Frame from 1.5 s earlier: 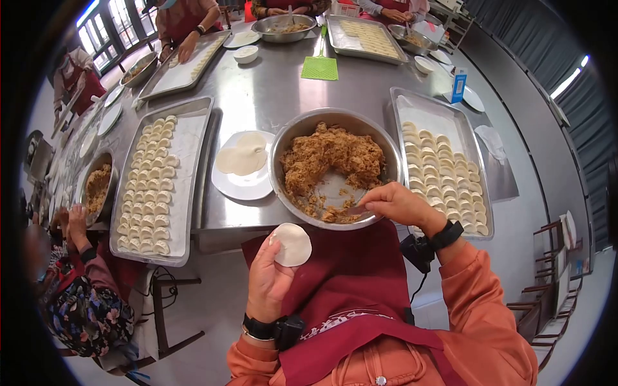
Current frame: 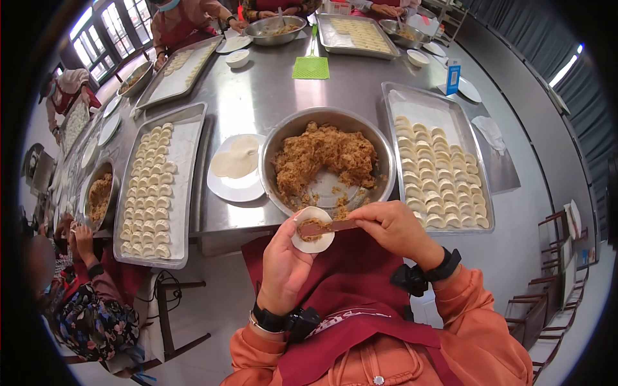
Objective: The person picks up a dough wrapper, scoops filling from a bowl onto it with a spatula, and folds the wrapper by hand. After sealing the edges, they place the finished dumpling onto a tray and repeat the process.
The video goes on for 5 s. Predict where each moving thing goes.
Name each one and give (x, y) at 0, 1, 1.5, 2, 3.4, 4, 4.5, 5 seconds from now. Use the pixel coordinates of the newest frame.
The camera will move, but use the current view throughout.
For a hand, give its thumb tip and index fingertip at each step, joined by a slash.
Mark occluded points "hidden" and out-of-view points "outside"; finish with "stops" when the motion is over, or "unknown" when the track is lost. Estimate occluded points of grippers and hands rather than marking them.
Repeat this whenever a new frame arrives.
round dough wrapper (dumpling): (312, 231) (307, 230) (303, 231) (326, 234) (335, 249) (334, 237) (336, 242) (336, 244)
flat metal filling spatula: (330, 227) (369, 200) (377, 174) (390, 175) stops
left hand: (290, 221)/(309, 208) (286, 221)/(303, 208) (281, 224)/(295, 210) (303, 222)/(319, 209) (340, 252)/(339, 226) (338, 247)/(331, 221) (344, 250)/(338, 225) (341, 249)/(337, 226)
right hand: (359, 222)/(353, 215) (380, 206)/(374, 203) (390, 176)/(389, 175) (348, 249)/(343, 228) (338, 249)/(344, 238) (345, 243)/(350, 227) (347, 239)/(354, 233) (347, 240)/(353, 228)

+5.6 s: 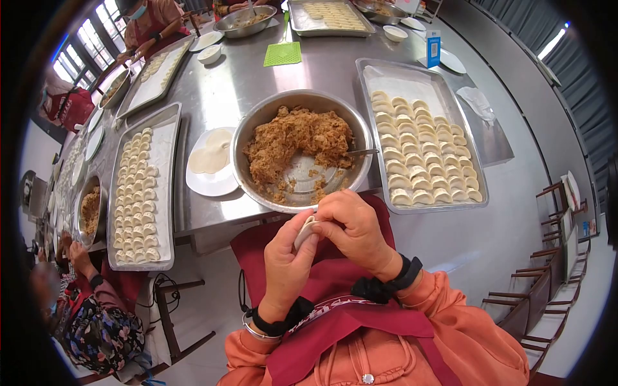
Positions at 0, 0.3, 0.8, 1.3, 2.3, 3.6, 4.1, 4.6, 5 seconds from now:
left hand: (315, 234)/(310, 211) (315, 235)/(310, 208) (306, 230)/(300, 206) (310, 235)/(309, 209) (310, 234)/(306, 211) (313, 237)/(311, 213) (310, 241)/(297, 205) (312, 236)/(309, 212) (312, 238)/(306, 210)
right hand: (317, 225)/(321, 215) (316, 226)/(320, 216) (317, 225)/(320, 215) (313, 227)/(317, 221) (310, 227)/(316, 219) (312, 230)/(316, 224) (309, 236)/(311, 227) (311, 229)/(315, 223) (311, 230)/(314, 224)

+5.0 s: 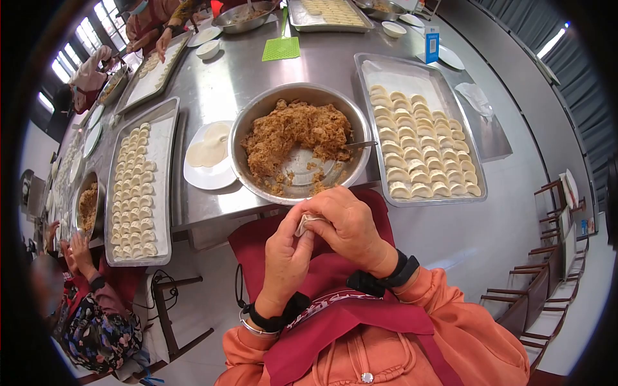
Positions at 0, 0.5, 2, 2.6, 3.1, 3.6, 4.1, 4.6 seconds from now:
right hand: (310, 221)/(313, 214) (311, 223)/(316, 215) (311, 225)/(312, 216) (311, 223)/(314, 214) (308, 227)/(312, 220) (308, 229)/(313, 223) (305, 236)/(306, 229) (303, 236)/(302, 229)

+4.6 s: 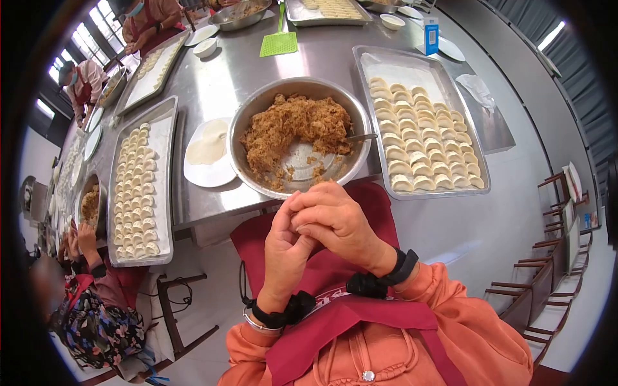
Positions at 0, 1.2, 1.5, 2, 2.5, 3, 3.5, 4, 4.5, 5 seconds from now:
round dough wrapper (dumpling): hidden (307, 216) (310, 215) (310, 212) (318, 214) (347, 221) (471, 131) (455, 105) (448, 107) (454, 106)
left hand: (315, 228)/(296, 191) (307, 222)/(310, 196) (306, 220)/(310, 192) (278, 206)/(304, 189) (288, 207)/(313, 191) (345, 222)/(345, 196) (342, 225)/(350, 211) (343, 217)/(345, 209) (342, 215)/(343, 208) (293, 220)/(297, 213)
right hand: (302, 231)/(301, 223) (309, 212)/(305, 204) (313, 214)/(304, 203) (320, 208)/(310, 187) (324, 222)/(327, 183) (357, 224)/(356, 208) (466, 136)/(467, 124) (458, 108)/(459, 102) (453, 111)/(451, 106) (464, 122)/(463, 115)

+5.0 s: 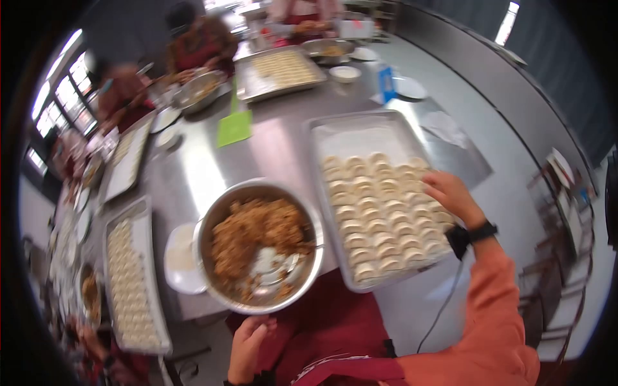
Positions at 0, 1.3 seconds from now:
left hand: (264, 327)/(268, 318) (178, 261)/(178, 261)
right hand: (426, 190)/(425, 181) (336, 329)/(331, 318)

